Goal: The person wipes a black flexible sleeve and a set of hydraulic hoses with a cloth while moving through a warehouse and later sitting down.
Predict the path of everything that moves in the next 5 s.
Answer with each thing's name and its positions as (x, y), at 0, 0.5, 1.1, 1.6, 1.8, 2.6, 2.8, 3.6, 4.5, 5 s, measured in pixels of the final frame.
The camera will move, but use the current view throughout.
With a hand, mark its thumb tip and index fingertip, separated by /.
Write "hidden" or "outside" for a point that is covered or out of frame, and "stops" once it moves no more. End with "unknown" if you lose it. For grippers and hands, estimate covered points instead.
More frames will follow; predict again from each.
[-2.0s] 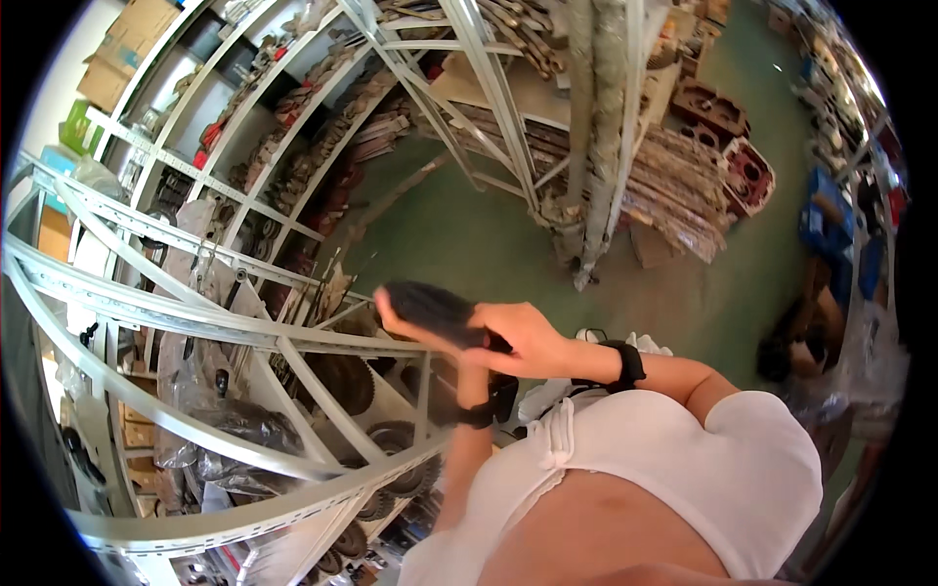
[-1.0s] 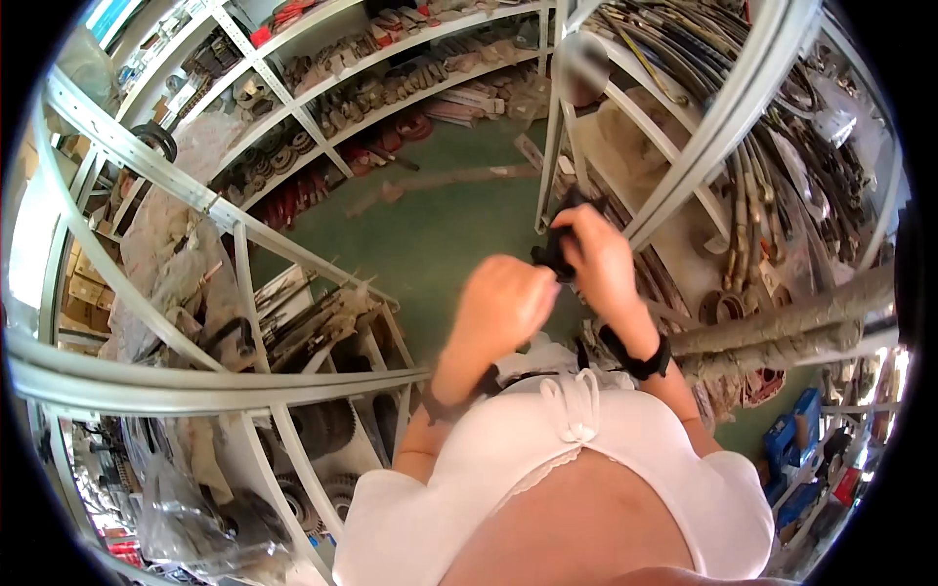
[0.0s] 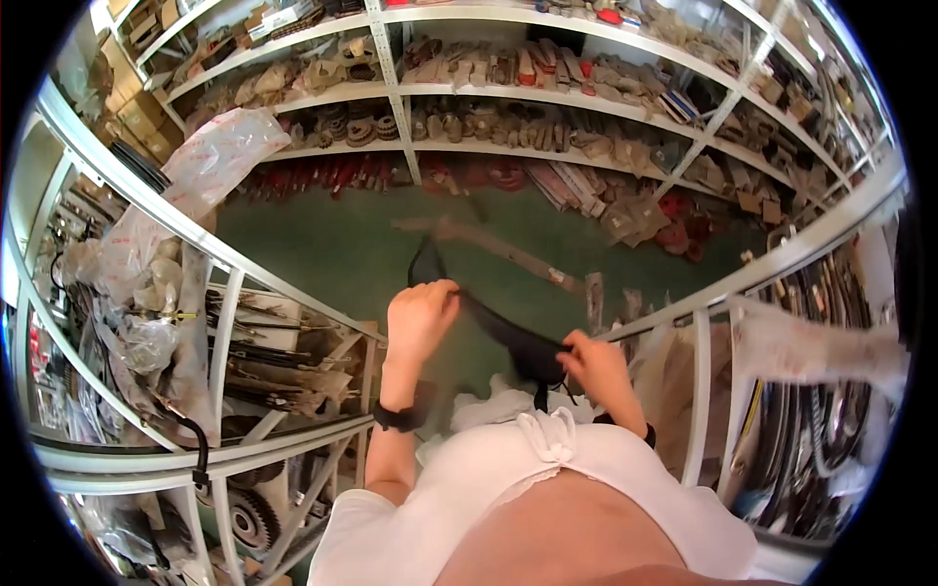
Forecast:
black cloth: (506, 334) (541, 256) (500, 194) (435, 119) (431, 98) (298, 115) (256, 144) (232, 143) (207, 178) (151, 186)
left hand: (453, 300)/(451, 291) (494, 243)/(490, 236) (453, 221)/(449, 216) (405, 141)/(403, 140) (397, 141)/(393, 143) (274, 177)/(273, 183) (248, 173)/(246, 177) (225, 159)/(223, 162) (192, 196)/(190, 199) (156, 203)/(157, 205)
right hand: (561, 361)/(569, 349) (609, 277)/(615, 266) (547, 158)/(548, 147) (467, 98)/(470, 91) (438, 68)/(440, 61) (293, 122)/(290, 117) (278, 113)/(278, 111) (256, 113)/(256, 112) (211, 157)/(214, 155) (165, 156)/(166, 154)

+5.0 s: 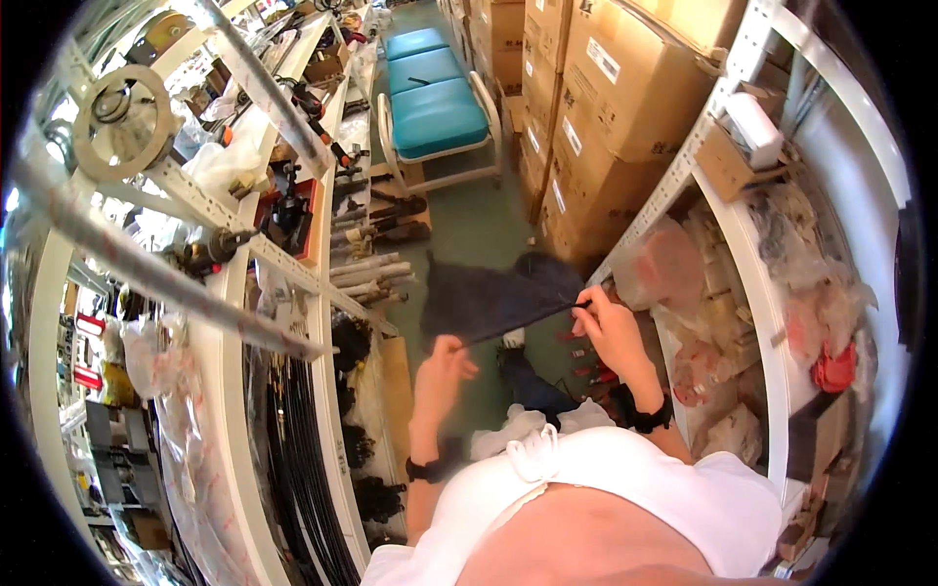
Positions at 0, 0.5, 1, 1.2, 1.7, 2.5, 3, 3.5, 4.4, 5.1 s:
black cloth: (491, 299) (454, 217) (461, 131) (480, 88) (544, 38) (551, 82) (522, 108) (542, 62) (540, 68) (539, 93)
left hand: (460, 352)/(459, 349) (397, 235)/(396, 236) (425, 147)/(418, 137) (460, 92)/(451, 74) (543, 40)/(534, 15) (525, 91)/(542, 87) (513, 95)/(528, 85) (538, 60)/(550, 52) (539, 59)/(538, 34) (542, 95)/(547, 75)
right hand: (577, 313)/(583, 307) (492, 186)/(496, 176) (501, 133)/(507, 125) (502, 101)/(515, 83) (531, 55)/(554, 38) (524, 55)/(541, 40) (506, 96)/(518, 86) (533, 60)/(538, 46) (538, 67)/(545, 61) (527, 89)/(542, 88)

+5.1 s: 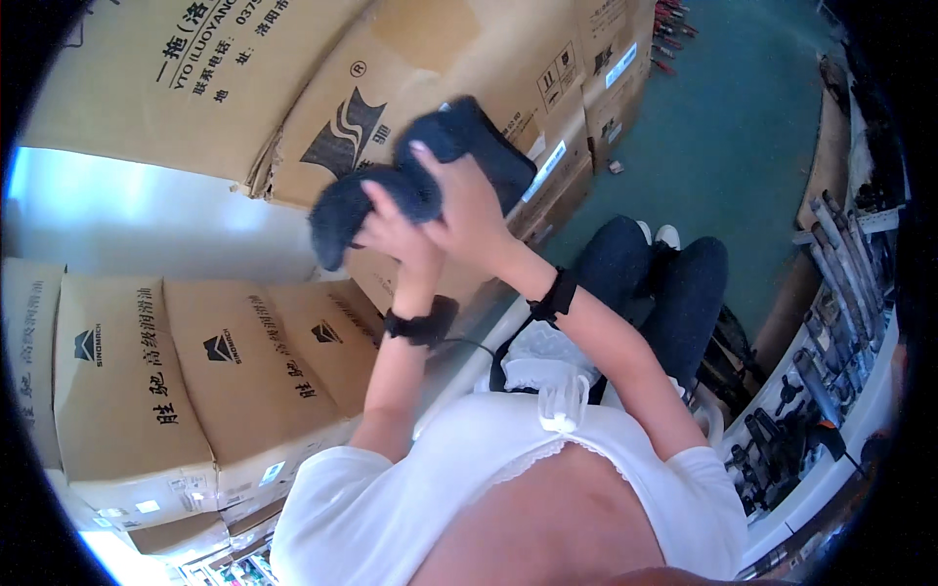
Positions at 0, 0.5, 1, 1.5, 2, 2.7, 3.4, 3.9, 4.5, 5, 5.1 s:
black cloth: (418, 176) (439, 203) (378, 232) (400, 231) (411, 271) (508, 152) (422, 118) (444, 97) (409, 169) (394, 172) (370, 177)
left hand: (407, 192)/(348, 185) (397, 230)/(350, 220) (354, 237)/(307, 210) (371, 240)/(325, 209) (367, 300)/(314, 278) (507, 202)/(476, 168) (486, 183)/(429, 140) (510, 171)/(446, 130) (446, 225)/(380, 215) (425, 203)/(379, 193) (407, 196)/(366, 180)
right hand: (417, 220)/(414, 144) (428, 263)/(395, 221) (633, 129)/(627, 112) unknown

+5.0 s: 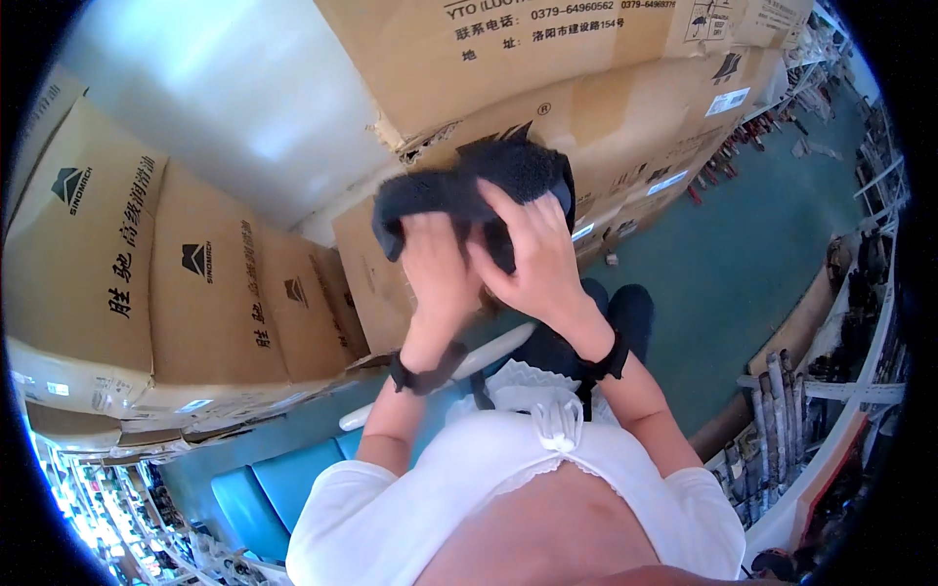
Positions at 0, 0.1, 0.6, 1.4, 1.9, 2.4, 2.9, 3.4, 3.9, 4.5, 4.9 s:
black cloth: (469, 188) (450, 181) (424, 205) (498, 231) (459, 275) (490, 239) (505, 240) (502, 244) (505, 244) (599, 164) (576, 173)
left hand: (475, 225)/(442, 197) (463, 212)/(435, 179) (447, 212)/(429, 185) (498, 231)/(493, 218) (454, 272)/(448, 261) (486, 252)/(477, 221) (489, 277)/(460, 246) (491, 282)/(460, 247) (503, 298)/(460, 255) (585, 259)/(587, 213) (584, 257)/(577, 213)
right hand: (486, 239)/(483, 181) (462, 248)/(450, 184) (464, 285)/(450, 232) (499, 293)/(499, 240) (474, 338)/(447, 300) (506, 286)/(505, 238) (512, 278)/(524, 223) (515, 278)/(540, 214) (510, 278)/(527, 218) (552, 202)/(574, 166) (574, 206)/(574, 186)

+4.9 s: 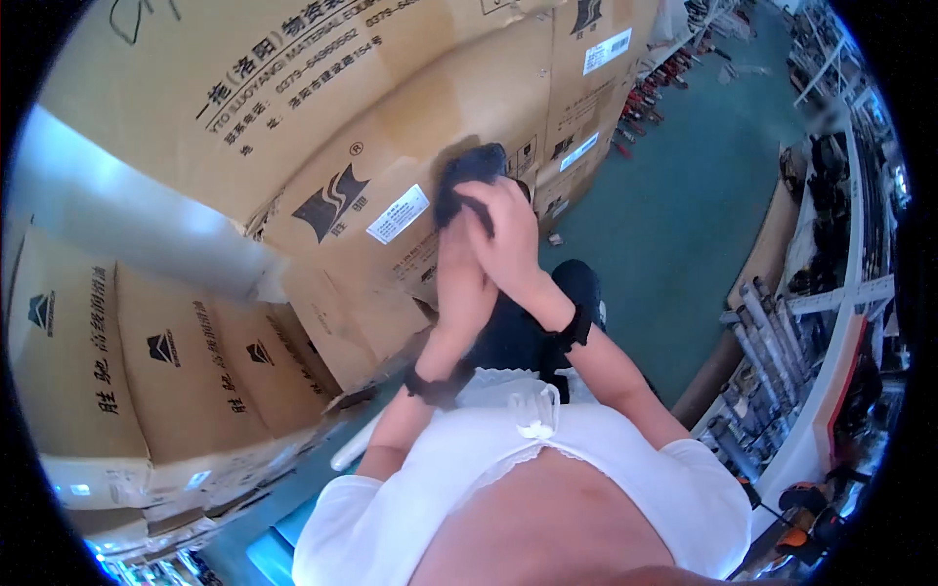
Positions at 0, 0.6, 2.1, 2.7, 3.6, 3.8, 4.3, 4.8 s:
black cloth: (469, 176) (472, 182) (451, 186) (448, 192) (442, 232) (440, 240) (442, 243) (398, 233)
left hand: (503, 254)/(485, 213) (508, 255)/(484, 214) (505, 255)/(480, 203) (498, 255)/(470, 211) (494, 285)/(460, 246) (494, 286)/(464, 246) (485, 293)/(461, 256) (427, 265)/(409, 244)
right hand: (473, 210)/(465, 191) (491, 207)/(478, 185) (495, 202)/(463, 174) (489, 212)/(463, 179) (467, 251)/(453, 223) (470, 256)/(456, 225) (463, 267)/(457, 228) (407, 296)/(393, 231)

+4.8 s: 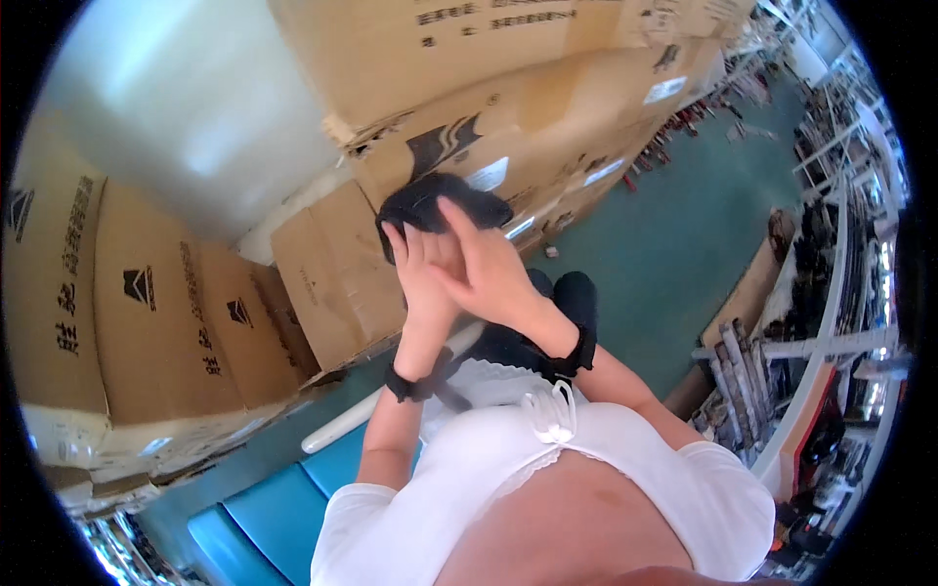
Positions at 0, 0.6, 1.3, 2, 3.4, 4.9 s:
black cloth: (437, 205) (566, 263) (712, 355) (644, 548) (692, 508) (658, 489)
black cable with handle end: hidden (710, 507) (710, 507) (710, 507) (732, 509) (700, 504)
left hand: (453, 245)/(439, 220) (515, 292)/(520, 285) (694, 323)/(698, 328) (638, 568)/(644, 569) (696, 516)/(703, 516) (653, 498)/(667, 494)
right hand: (438, 270)/(442, 199) (571, 318)/(618, 268) (686, 407)/(742, 397) (612, 569)/outside (680, 534)/(694, 543) (652, 503)/(659, 511)

